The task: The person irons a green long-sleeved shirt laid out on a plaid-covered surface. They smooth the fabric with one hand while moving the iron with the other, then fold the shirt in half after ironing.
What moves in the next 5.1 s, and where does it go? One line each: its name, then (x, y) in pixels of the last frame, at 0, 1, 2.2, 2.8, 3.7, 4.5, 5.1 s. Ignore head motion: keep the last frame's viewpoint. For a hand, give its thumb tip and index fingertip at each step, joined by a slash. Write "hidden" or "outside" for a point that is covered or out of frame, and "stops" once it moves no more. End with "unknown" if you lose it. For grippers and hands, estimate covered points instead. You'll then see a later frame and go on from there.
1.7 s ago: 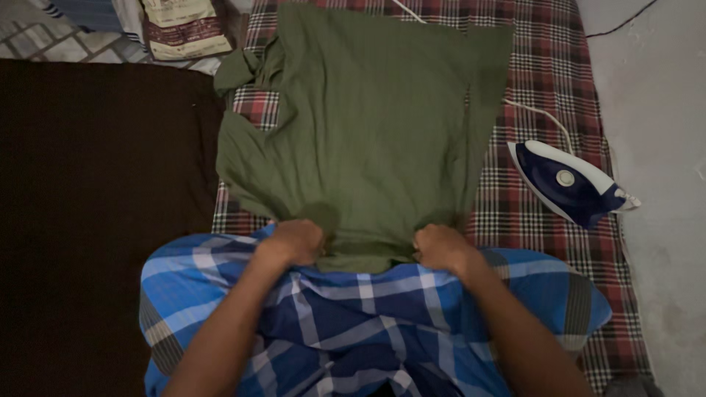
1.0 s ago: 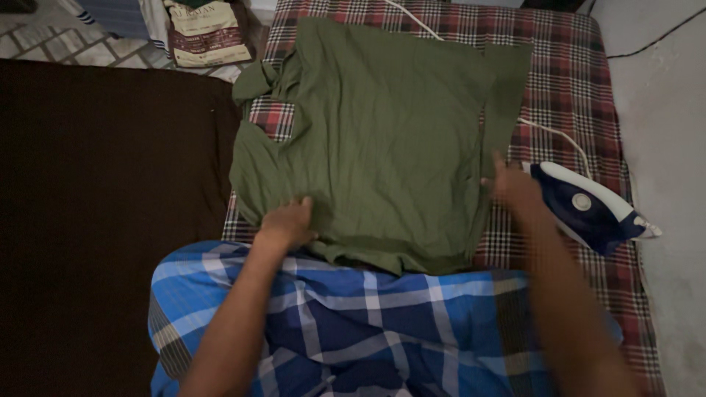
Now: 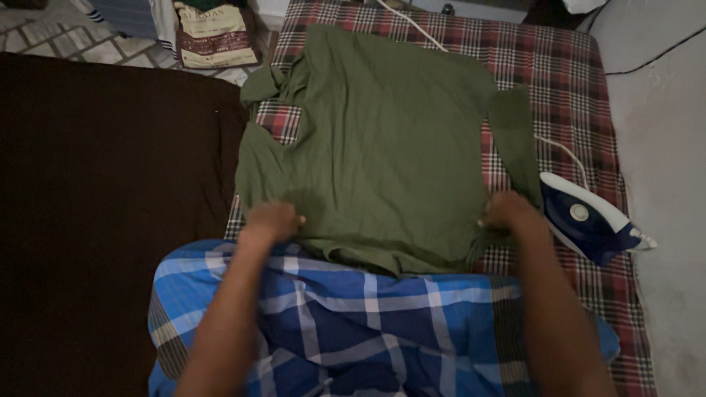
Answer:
green long-sleeved shirt: (390, 152) (386, 148) (383, 152) (367, 148) stops
blue and white corded iron: (582, 216) (582, 216) (435, 216) (419, 244) (439, 144) (420, 208) (449, 116)
left hand: (304, 221)/(287, 220) (276, 159)/(267, 145) (372, 280)/(383, 255) (366, 286)/(375, 276) (373, 289)/(382, 282) (387, 187)/(375, 159) (391, 184)/(380, 156)
right hand: (482, 226)/(495, 217) (585, 192)/(593, 183) (433, 215)/(442, 200) (408, 264)/(436, 254) (425, 128)/(456, 136) (405, 196)/(437, 198) (432, 103)/(464, 107)

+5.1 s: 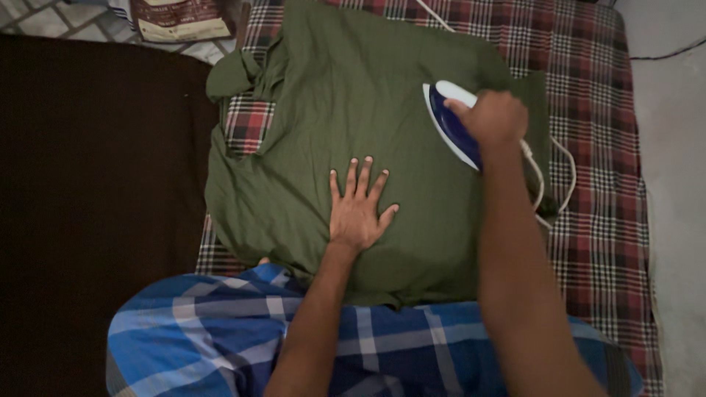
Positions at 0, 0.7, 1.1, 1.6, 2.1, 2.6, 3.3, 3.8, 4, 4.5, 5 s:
blue and white corded iron: (466, 126) (441, 251) (438, 207) (426, 112) (430, 201) (425, 221) (404, 118) (401, 233) (398, 233) (375, 137) (374, 108)
left hand: (395, 207)/(383, 171) (375, 202)/(363, 169) (380, 206)/(362, 170) (383, 206)/(364, 169) (372, 204)/(359, 169) (312, 154)/(290, 125) (318, 157)/(297, 127) (315, 153)/(292, 123) (308, 149)/(281, 123) stops
right hand: (445, 106)/(482, 111) (422, 245)/(453, 240) (417, 195)/(452, 190) (405, 92)/(440, 92) (410, 187)/(444, 188) (408, 213)/(443, 207) (384, 104)/(415, 105) (383, 226)/(417, 223) (378, 226)/(413, 218) (354, 125)/(392, 120) (353, 91)/(388, 95)

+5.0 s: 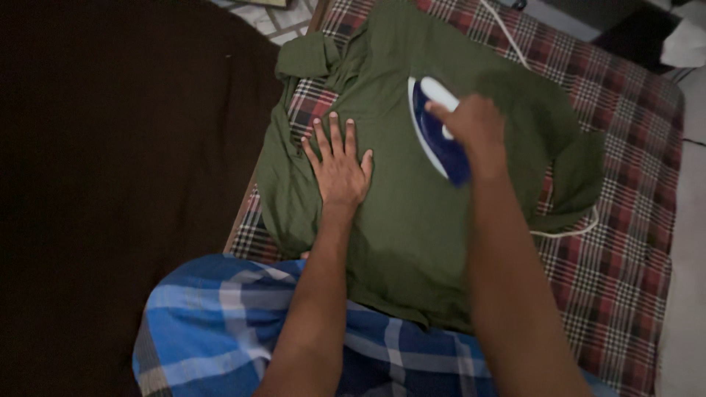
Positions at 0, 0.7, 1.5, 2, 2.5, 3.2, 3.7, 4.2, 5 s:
green long-sleeved shirt: (432, 165) (432, 165) (443, 147) (436, 173) (434, 161) (441, 152) (443, 182) (436, 183) (435, 183)
blue and white corded iron: (443, 130) (439, 248) (437, 119) (418, 212) (418, 185) (416, 107) (386, 229) (377, 211) (383, 187)
left hand: (368, 152)/(347, 120) (352, 122)/(340, 108) (377, 68)/(367, 64) (361, 89)/(351, 83) (347, 61)/(340, 56) (357, 61)/(351, 59) (305, 127)/(302, 97) (293, 171)/(299, 140) (273, 142)/(274, 129)
right hand: (429, 109)/(459, 121) (426, 231)/(455, 236) (426, 94)/(454, 102) (404, 199)/(431, 206) (404, 176)/(438, 179) (402, 92)/(428, 97) (367, 221)/(396, 215) (360, 199)/(393, 194) (363, 177)/(393, 178)

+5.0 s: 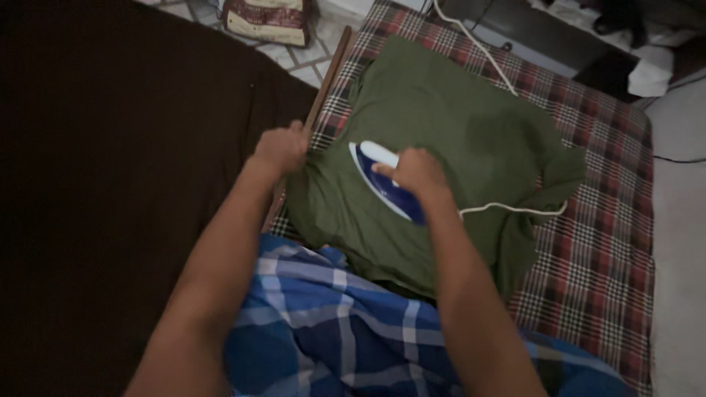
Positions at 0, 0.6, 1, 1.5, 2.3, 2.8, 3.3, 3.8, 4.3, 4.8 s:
green long-sleeved shirt: (435, 176) (437, 192) (440, 187) (438, 178) (441, 189) (448, 188) (433, 178) (432, 174) (437, 182) (433, 172)
blue and white corded iron: (390, 181) (406, 255) (389, 281) (379, 260) (370, 256) (383, 276) (380, 201) (392, 165) (381, 244) (374, 206)
left hand: (300, 145)/(301, 136) (328, 247)/(324, 244) (320, 247)/(316, 244) (310, 242)/(312, 237) (307, 241)/(302, 228) (311, 228)/(306, 225) (327, 239)/(310, 231) (318, 231)/(309, 234) (333, 193)/(327, 190) (315, 177)/(313, 179)
right hand: (375, 171)/(399, 175) (389, 248)/(414, 243) (359, 297)/(385, 282) (355, 268)/(381, 254) (354, 256)/(372, 241) (356, 286)/(380, 273) (364, 195)/(393, 188) (378, 151)/(404, 155) (361, 238)/(386, 233) (357, 197)/(386, 194)

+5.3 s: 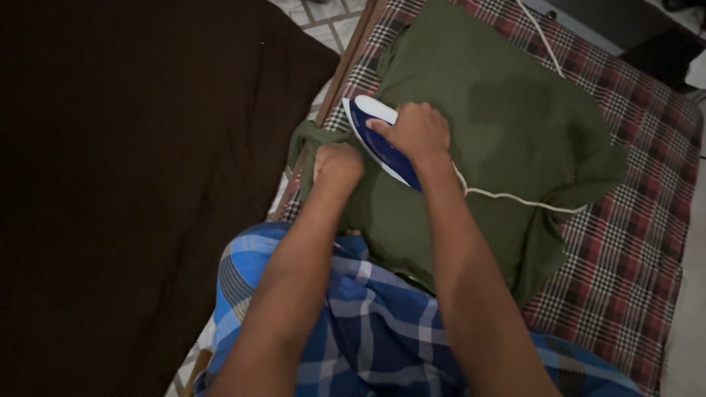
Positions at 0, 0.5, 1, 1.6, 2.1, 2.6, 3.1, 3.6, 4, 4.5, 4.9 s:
green long-sleeved shirt: (466, 152) (474, 171) stops
blue and white corded iron: (388, 140) (412, 211) (418, 199) (433, 116) (427, 205) (447, 188) (466, 96) (471, 170) (477, 212) (499, 158) (500, 132)
left hand: (347, 171)/(342, 172) (342, 162)/(338, 151) (369, 185)/(369, 157) (366, 181)/(367, 160) (364, 195)/(364, 156) (407, 158)/(405, 127) (415, 165)/(409, 128) (417, 158)/(410, 123) (435, 169)/(432, 135) stops
right hand: (370, 128)/(400, 124) (396, 200)/(424, 201) (401, 186)/(432, 190) (419, 104)/(450, 103) (410, 197)/(439, 197) (429, 172)/(460, 181) (450, 79)/(485, 81) (455, 150)/(480, 163) (475, 216)/(484, 202) (482, 158)/(489, 142) (477, 128)/(488, 124)

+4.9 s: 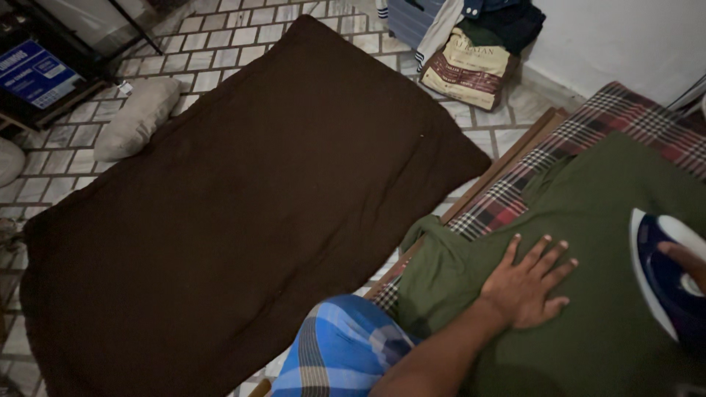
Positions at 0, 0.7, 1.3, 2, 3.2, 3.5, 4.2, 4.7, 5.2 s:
blue and white corded iron: (677, 276) outside (690, 341) (672, 382) outside outside outside outside outside
left hand: (567, 303)/(572, 262) (574, 314)/(578, 271) (572, 320)/(581, 276) (577, 320)/(589, 275) (606, 360)/(616, 313) (607, 358)/(616, 310) (603, 355)/(613, 306) (608, 357)/(617, 310) (608, 358)/(618, 313)
right hand: (638, 260)/(656, 259) outside/(605, 386) (675, 315)/outside (657, 351)/(698, 382) outside outside outside outside outside

